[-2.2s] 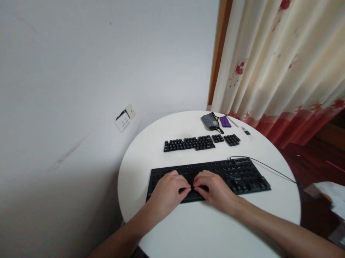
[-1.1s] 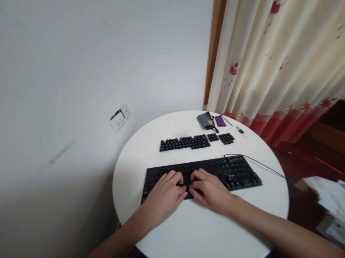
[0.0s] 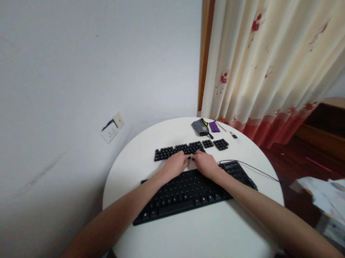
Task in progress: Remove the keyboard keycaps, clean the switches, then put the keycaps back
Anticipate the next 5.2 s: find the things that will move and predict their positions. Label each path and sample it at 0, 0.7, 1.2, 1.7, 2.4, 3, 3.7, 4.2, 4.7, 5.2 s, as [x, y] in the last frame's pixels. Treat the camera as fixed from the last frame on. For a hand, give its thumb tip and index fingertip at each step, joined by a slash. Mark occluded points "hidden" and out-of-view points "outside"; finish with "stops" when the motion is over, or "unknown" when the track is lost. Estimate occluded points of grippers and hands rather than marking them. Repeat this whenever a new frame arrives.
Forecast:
black keycap: [189, 158] [192, 175] [193, 195] [193, 196] hidden hidden hidden hidden hidden hidden
black keycap: [192, 158] [195, 165] [197, 194] [196, 195] hidden hidden hidden hidden hidden hidden
black keycap: hidden hidden hidden hidden hidden [195, 154] [200, 168] [204, 190] [204, 194] [204, 194]
wide black keycap: [202, 153] [202, 153] [202, 153] [202, 153] [202, 153] [200, 153] [207, 161] [212, 188] [210, 191] [211, 192]
left hand: [187, 162]/[190, 159] [191, 176]/[193, 177] [192, 194]/[194, 199] [193, 196]/[194, 198] [195, 173]/[195, 175] [196, 155]/[195, 155] [199, 169]/[199, 172] [204, 190]/[204, 193] [205, 192]/[204, 197] [205, 194]/[205, 198]
right hand: [196, 160]/[193, 161] [197, 164]/[196, 165] [199, 195]/[196, 197] [199, 195]/[196, 198] [204, 179]/[200, 179] [205, 153]/[201, 155] [210, 161]/[208, 161] [215, 186]/[212, 189] [214, 188]/[211, 193] [213, 190]/[211, 197]

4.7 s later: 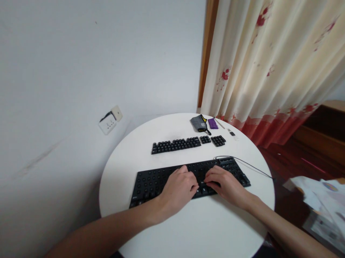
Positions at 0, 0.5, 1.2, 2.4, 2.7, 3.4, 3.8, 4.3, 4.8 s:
black keycap: hidden hidden hidden [218, 144] [221, 146] [232, 175] [232, 177] [232, 178] hidden
black keycap: hidden hidden hidden [221, 145] [223, 146] [236, 175] [236, 176] [236, 177] hidden
left hand: [198, 185]/[198, 189] [199, 186]/[199, 190] [198, 188]/[197, 190] [219, 147]/[218, 148] [221, 148]/[221, 148] [232, 176]/[233, 178] [234, 179]/[232, 180] [235, 182]/[230, 183] [223, 179]/[226, 180]
right hand: [207, 182]/[204, 186] [206, 183]/[204, 189] [207, 190]/[203, 186] [222, 146]/[220, 146] [225, 146]/[223, 147] [236, 175]/[236, 177] [237, 176]/[234, 178] [240, 179]/[238, 184] [225, 144]/[222, 141]

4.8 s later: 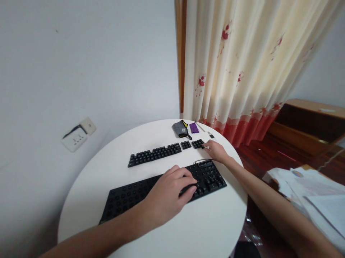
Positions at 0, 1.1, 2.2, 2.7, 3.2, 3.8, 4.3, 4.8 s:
long black keycap: [203, 147] [205, 148] [218, 179] hidden hidden hidden hidden hidden
black keycap: hidden hidden hidden hidden hidden [130, 168] [131, 174] [115, 202]
black keycap: hidden hidden hidden hidden hidden [136, 167] [137, 174] [124, 198]
left hand: [196, 187]/[199, 187] [119, 189]/[123, 190] [109, 194]/[113, 194] [108, 198]/[112, 198] [113, 189]/[117, 186] [129, 172]/[133, 166] [129, 175]/[131, 174] [113, 204]/[118, 203]
right hand: [206, 149]/[202, 146] [206, 150]/[205, 148] [218, 182]/[217, 183] [220, 182]/[218, 182] [207, 167]/[207, 165] [138, 173]/[137, 166] [137, 172]/[139, 174] [127, 197]/[125, 198]

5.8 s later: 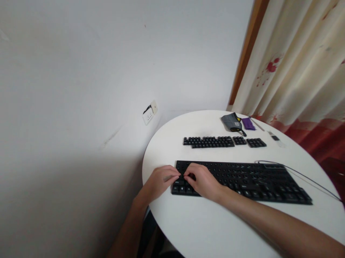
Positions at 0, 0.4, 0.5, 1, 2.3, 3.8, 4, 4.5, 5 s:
black keycap: hidden hidden hidden hidden [193, 149] [191, 175] [191, 176] hidden hidden
black keycap: hidden hidden hidden hidden [198, 151] [195, 176] [194, 176] hidden hidden
left hand: [178, 176]/[182, 177] [177, 177]/[181, 180] [176, 178]/[182, 179] [177, 179]/[183, 179] [193, 149]/[195, 150] [190, 177]/[194, 177] [190, 179]/[193, 178] [194, 156]/[196, 156] [201, 148]/[203, 147]
right hand: [187, 177]/[185, 179] [187, 177]/[185, 181] [186, 178]/[185, 183] [186, 178]/[185, 183] [201, 151]/[199, 152] [198, 177]/[195, 180] [197, 179]/[196, 182] [205, 163]/[201, 161] [206, 146]/[204, 147]

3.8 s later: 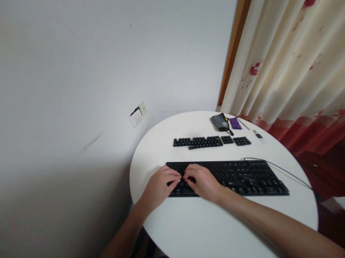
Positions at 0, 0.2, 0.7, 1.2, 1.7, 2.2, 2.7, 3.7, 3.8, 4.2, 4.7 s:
black keycap: hidden hidden hidden [189, 147] [190, 152] [190, 172] [190, 176] hidden hidden hidden hidden
black keycap: hidden hidden hidden [193, 147] [194, 155] [195, 172] [194, 176] hidden hidden hidden hidden
black keycap: hidden hidden hidden hidden hidden hidden hidden hidden hidden [196, 146] [197, 154]
black keycap: hidden hidden hidden hidden hidden hidden hidden hidden hidden [200, 146] [201, 156]
left hand: [180, 179]/[183, 179] [179, 181]/[183, 181] [182, 158]/[185, 158] [191, 149]/[193, 149] [189, 151]/[190, 153] [190, 174]/[193, 176] [191, 178]/[194, 180] [192, 157]/[193, 159] [193, 149]/[195, 149] [195, 149]/[197, 149] [196, 153]/[197, 156]
right hand: [187, 179]/[184, 182] [186, 182]/[185, 184] [194, 164]/[190, 163] [196, 148]/[194, 148] [196, 156]/[194, 155] [197, 175]/[194, 174] [197, 179]/[193, 179] [201, 161]/[200, 163] [204, 153]/[201, 151] [202, 149]/[200, 147] [203, 156]/[202, 157]

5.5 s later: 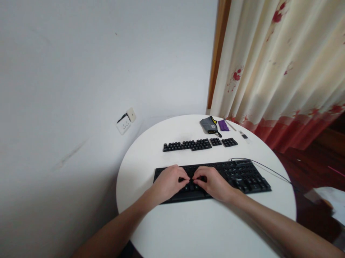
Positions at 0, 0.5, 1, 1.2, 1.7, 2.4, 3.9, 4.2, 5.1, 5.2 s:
black keycap: hidden hidden hidden hidden [193, 149] [193, 158] hidden hidden hidden hidden
black keycap: hidden hidden hidden hidden [196, 149] [198, 158] hidden hidden hidden hidden
black keycap: hidden hidden hidden hidden hidden hidden hidden [200, 147] [205, 160] [207, 169]
black keycap: hidden hidden hidden hidden hidden hidden hidden [205, 148] [208, 156] [212, 162]
left hand: [189, 180]/[191, 182] [190, 183]/[190, 187] [190, 185]/[188, 191] [190, 167]/[191, 170] [192, 153]/[195, 151] [192, 158]/[193, 159] [201, 170]/[201, 171] [199, 150]/[201, 148] [205, 159]/[205, 162] [208, 169]/[209, 173]
right hand: [195, 181]/[193, 183] [196, 183]/[193, 186] [196, 186]/[194, 189] [198, 171]/[195, 169] [199, 154]/[196, 149] [199, 158]/[199, 158] [206, 170]/[204, 172] [205, 151]/[203, 145] [209, 156]/[208, 158] [213, 162]/[212, 164]

